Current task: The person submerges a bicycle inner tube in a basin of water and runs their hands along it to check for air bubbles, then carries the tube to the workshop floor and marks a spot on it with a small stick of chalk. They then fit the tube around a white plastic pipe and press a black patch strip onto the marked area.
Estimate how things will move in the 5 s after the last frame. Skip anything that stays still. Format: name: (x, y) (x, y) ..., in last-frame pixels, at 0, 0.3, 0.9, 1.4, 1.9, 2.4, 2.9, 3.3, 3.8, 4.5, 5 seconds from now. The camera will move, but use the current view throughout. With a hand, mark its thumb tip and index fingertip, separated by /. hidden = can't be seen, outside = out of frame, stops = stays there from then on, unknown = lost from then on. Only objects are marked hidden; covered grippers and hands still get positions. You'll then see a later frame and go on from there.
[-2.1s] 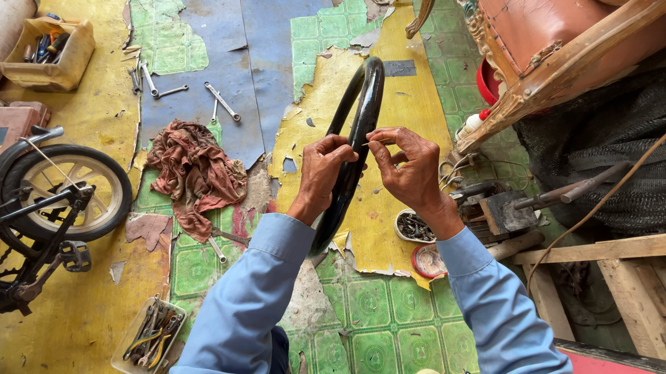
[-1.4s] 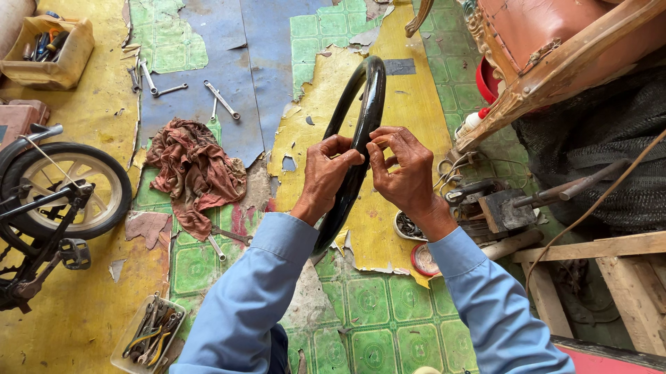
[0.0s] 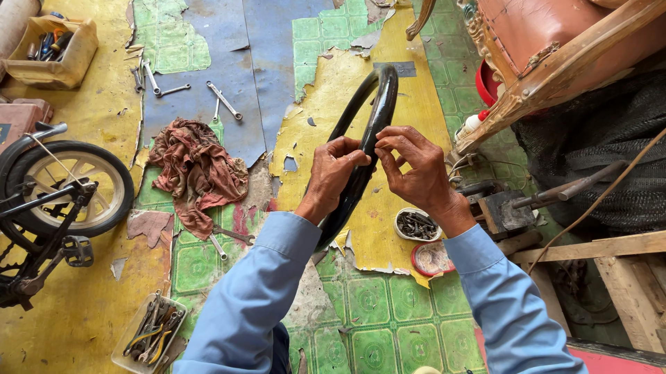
black bicycle inner tube: (357, 156) (357, 158) (334, 169) (353, 165) (381, 161) (364, 171) (357, 172) stops
left hand: (366, 157)/(369, 151) (367, 158)/(369, 151) (320, 139)/(330, 138) (315, 141)/(334, 137) (331, 150)/(344, 149) (361, 165)/(334, 162) (324, 172)/(315, 166) (321, 177)/(310, 171) (316, 176)/(305, 171) (321, 179)/(311, 173) (323, 179)/(314, 174)
right hand: (379, 150)/(379, 144) (378, 150)/(380, 144) (404, 144)/(408, 123) (427, 118)/(403, 124) (412, 114)/(391, 116) (395, 185)/(399, 188) (429, 229)/(423, 227) (422, 231)/(422, 229) (422, 231)/(421, 227) (420, 233)/(419, 229) (426, 233)/(423, 229)

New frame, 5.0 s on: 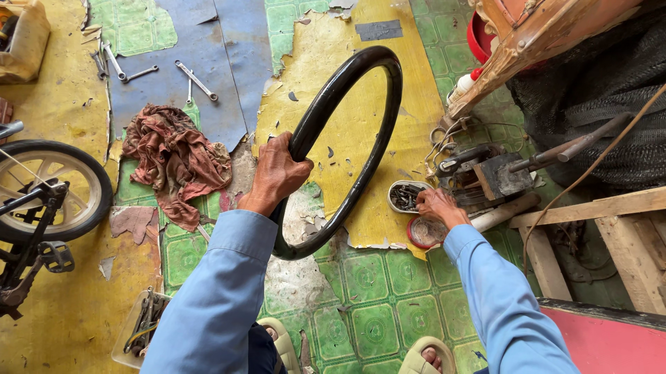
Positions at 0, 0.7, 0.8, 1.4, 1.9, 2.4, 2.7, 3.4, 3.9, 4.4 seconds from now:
right hand: (421, 206)/(418, 201) (411, 207)/(415, 206) (411, 207)/(414, 205) (418, 210)/(413, 206) (383, 164)/(380, 164) (317, 164)/(311, 157) (315, 165)/(309, 157) (313, 163)/(315, 154) (313, 162)/(310, 152) (320, 162)/(316, 152)

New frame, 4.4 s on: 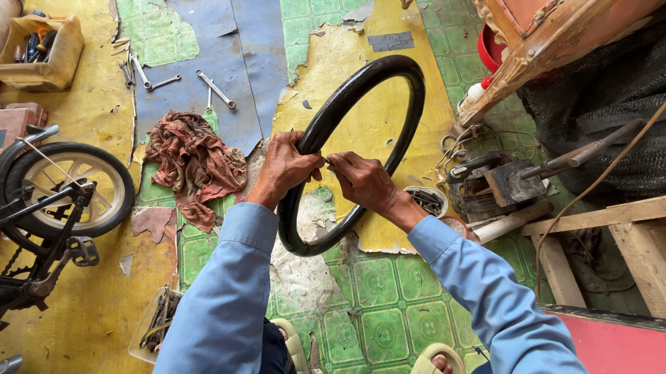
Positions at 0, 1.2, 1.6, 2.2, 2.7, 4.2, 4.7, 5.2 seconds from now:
right hand: (333, 167)/(329, 157) (324, 167)/(321, 150) (328, 165)/(329, 158) (328, 167)/(327, 151) (325, 166)/(325, 156) (323, 173)/(330, 160) (319, 170)/(328, 160) (321, 167)/(329, 162)

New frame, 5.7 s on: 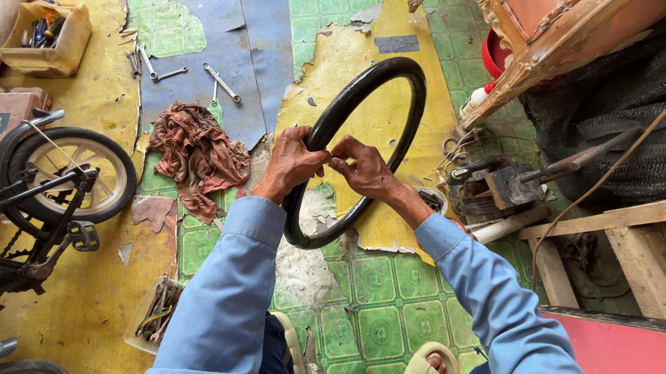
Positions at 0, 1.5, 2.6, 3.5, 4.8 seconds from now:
black bicycle inner tube: (353, 153) (353, 152) (353, 160) (344, 161) (346, 167)
left hand: (328, 154)/(321, 152) (327, 153)/(320, 151) (332, 156)/(325, 153) (337, 135)/(318, 133) (315, 122)/(324, 119)
right hand: (330, 161)/(336, 156) (337, 159)/(337, 158) (421, 170)/(426, 174) (429, 216)/(430, 217) (415, 199)/(415, 191)

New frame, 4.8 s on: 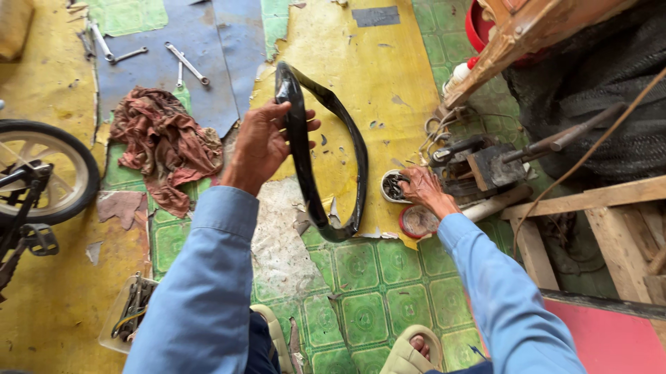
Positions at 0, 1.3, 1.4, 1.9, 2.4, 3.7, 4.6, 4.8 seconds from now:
black bicycle inner tube: (321, 152) (322, 117) (322, 117) (328, 116) (324, 117) stops
left hand: (284, 104)/(295, 101) (306, 85)/(316, 88) (306, 88)/(311, 92) (313, 93)/(316, 93) (321, 99)/(318, 97) (312, 96)/(313, 100) stops
right hand: (398, 182)/(398, 173) (345, 135)/(327, 110) (348, 135)/(333, 110) (346, 130)/(345, 119) (342, 132)/(338, 125) (343, 124)/(338, 124) (351, 140)/(342, 130) (350, 143)/(338, 130)

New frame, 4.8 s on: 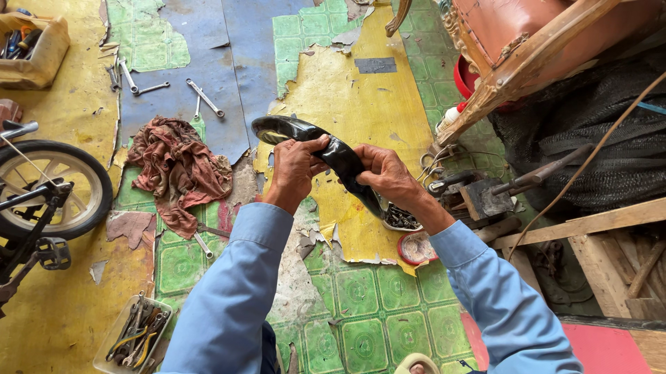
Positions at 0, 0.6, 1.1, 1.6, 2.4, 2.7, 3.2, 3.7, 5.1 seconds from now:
black bicycle inner tube: (331, 157) (312, 161) (321, 158) (302, 158) (320, 177) (320, 178) (320, 177) (312, 176) (321, 162)
white plastic pipe: (495, 231) (495, 231) (495, 231) (495, 231) (495, 231) (495, 231) (467, 225) (372, 178) (300, 160)
left hand: (324, 136)/(320, 139) (307, 132)/(308, 136) (323, 142)/(325, 148) (282, 144)/(304, 174) (304, 151)/(316, 158) (305, 155)/(317, 165) (313, 155)/(324, 164) (304, 156)/(313, 164) (317, 141)/(331, 154)
right hand: (355, 178)/(345, 165) (329, 163)/(327, 160) (351, 171)/(349, 171) (322, 157)/(321, 152) (463, 235)/(474, 250) (467, 238)/(469, 253) (449, 231)/(442, 239) (381, 211)/(375, 221) (338, 171)/(340, 178)

